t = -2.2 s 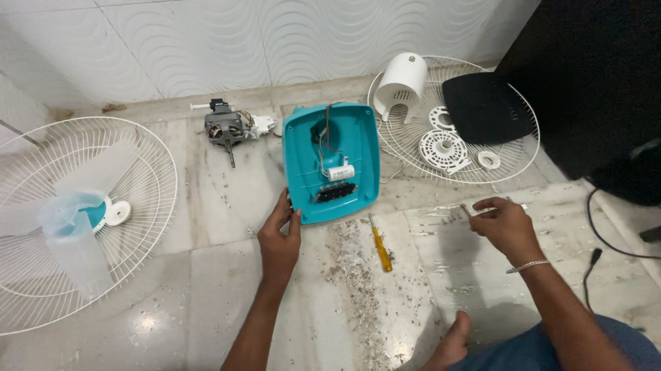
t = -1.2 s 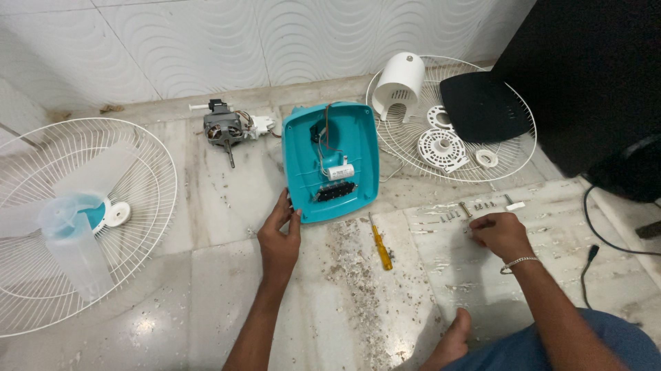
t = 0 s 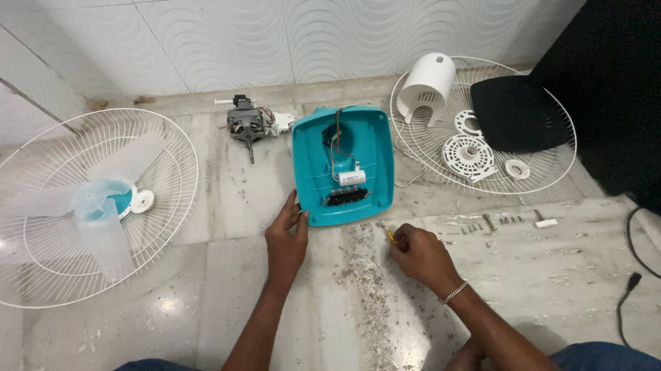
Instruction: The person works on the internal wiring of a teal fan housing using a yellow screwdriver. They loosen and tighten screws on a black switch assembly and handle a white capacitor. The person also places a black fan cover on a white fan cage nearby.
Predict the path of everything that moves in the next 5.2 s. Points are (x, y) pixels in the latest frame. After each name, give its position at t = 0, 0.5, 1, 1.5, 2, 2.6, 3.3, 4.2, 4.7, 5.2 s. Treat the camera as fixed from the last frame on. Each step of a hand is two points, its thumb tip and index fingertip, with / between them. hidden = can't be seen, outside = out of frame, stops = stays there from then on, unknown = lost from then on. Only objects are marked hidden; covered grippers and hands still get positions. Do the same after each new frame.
yellow screwdriver: (393, 242) (394, 210) (395, 211) (395, 212) (396, 212) (394, 211) (390, 214) (384, 210) stops
left hand: (306, 213)/(293, 189) (307, 215)/(288, 190) (290, 214)/(284, 214) (342, 215)/(340, 201) (341, 207)/(344, 196) (345, 204)/(342, 191) (346, 201)/(344, 192) stops
right hand: (393, 249)/(398, 243) (393, 217)/(396, 210) (394, 217)/(396, 212) (393, 220)/(397, 212) (391, 220)/(395, 209) (388, 215)/(392, 208) (386, 221)/(387, 216) (383, 213)/(381, 213) stops

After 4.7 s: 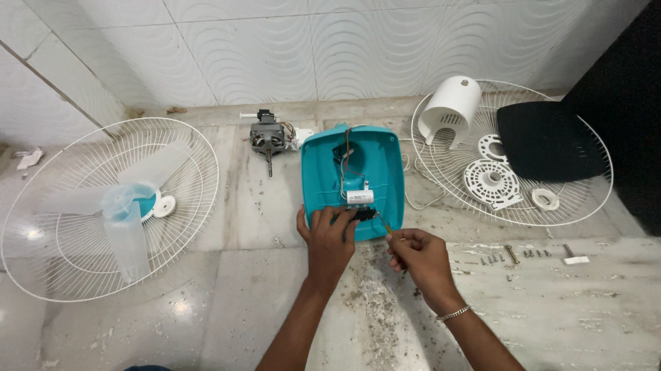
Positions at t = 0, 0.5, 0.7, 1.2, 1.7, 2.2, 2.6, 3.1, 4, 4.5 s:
left hand: (355, 222)/(354, 213) (357, 221)/(353, 212) (356, 220)/(352, 212) (354, 221)/(350, 210) (337, 228)/(330, 209) (340, 226)/(330, 204) (338, 224)/(329, 208) (336, 221)/(332, 209) (345, 225)/(343, 210) (346, 224)/(345, 209)

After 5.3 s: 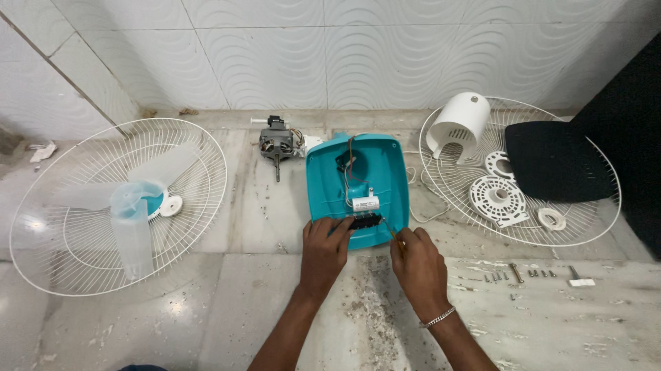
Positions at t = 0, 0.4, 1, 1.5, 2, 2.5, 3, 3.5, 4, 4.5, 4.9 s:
left hand: (352, 232)/(351, 218) (351, 231)/(349, 217) (347, 238)/(347, 221) (331, 228)/(301, 203) (338, 228)/(320, 211) stops
right hand: (393, 242)/(400, 242) (396, 241)/(403, 234) (394, 244)/(390, 260) (391, 242)/(388, 252) (392, 243)/(389, 258) (392, 243)/(386, 256) (392, 246)/(388, 249) (395, 245)/(397, 244) (401, 250)/(403, 234) (401, 242)/(388, 248) (398, 243)/(388, 246)

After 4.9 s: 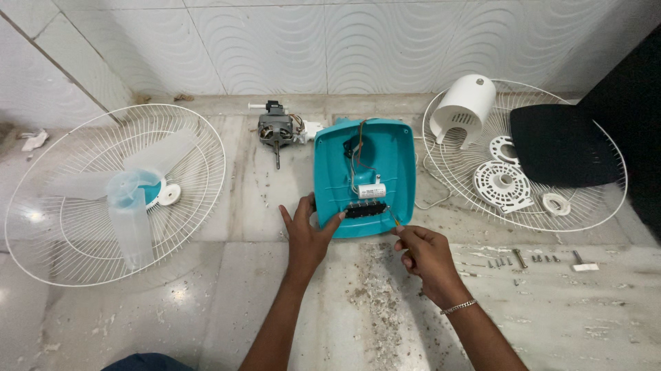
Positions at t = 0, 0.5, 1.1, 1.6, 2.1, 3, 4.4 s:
left hand: (344, 215)/(319, 195) (342, 216)/(323, 207) (340, 215)/(308, 177) (336, 214)/(308, 171) stops
right hand: (402, 231)/(391, 233) (398, 234)/(404, 227) (401, 231)/(388, 234) (401, 233)/(388, 235) (400, 231)/(387, 235) (398, 235)/(401, 226) (399, 229)/(398, 237)

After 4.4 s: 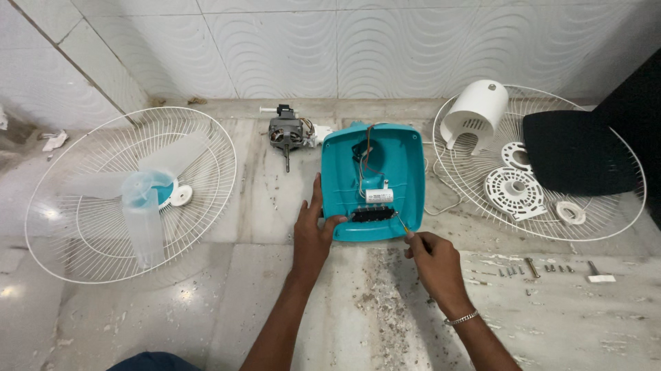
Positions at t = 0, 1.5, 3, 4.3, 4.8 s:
left hand: (344, 217)/(318, 176) (343, 221)/(317, 177) (348, 224)/(330, 189) (333, 230)/(356, 217) (334, 231)/(359, 214)

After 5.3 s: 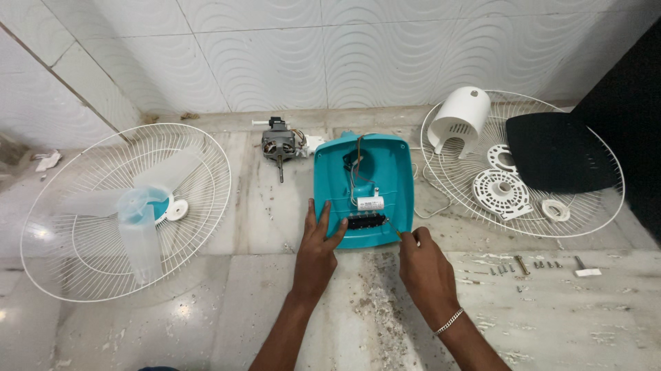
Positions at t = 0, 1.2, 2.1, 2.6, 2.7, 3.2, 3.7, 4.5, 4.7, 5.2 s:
right hand: (405, 250)/(408, 242) (398, 243)/(393, 246) (403, 243)/(401, 245) (399, 243)/(401, 234) (400, 248)/(402, 237) (403, 242)/(391, 246) (399, 245)/(400, 236) (402, 240)/(393, 242) (399, 242)/(402, 234) (403, 242)/(389, 249)

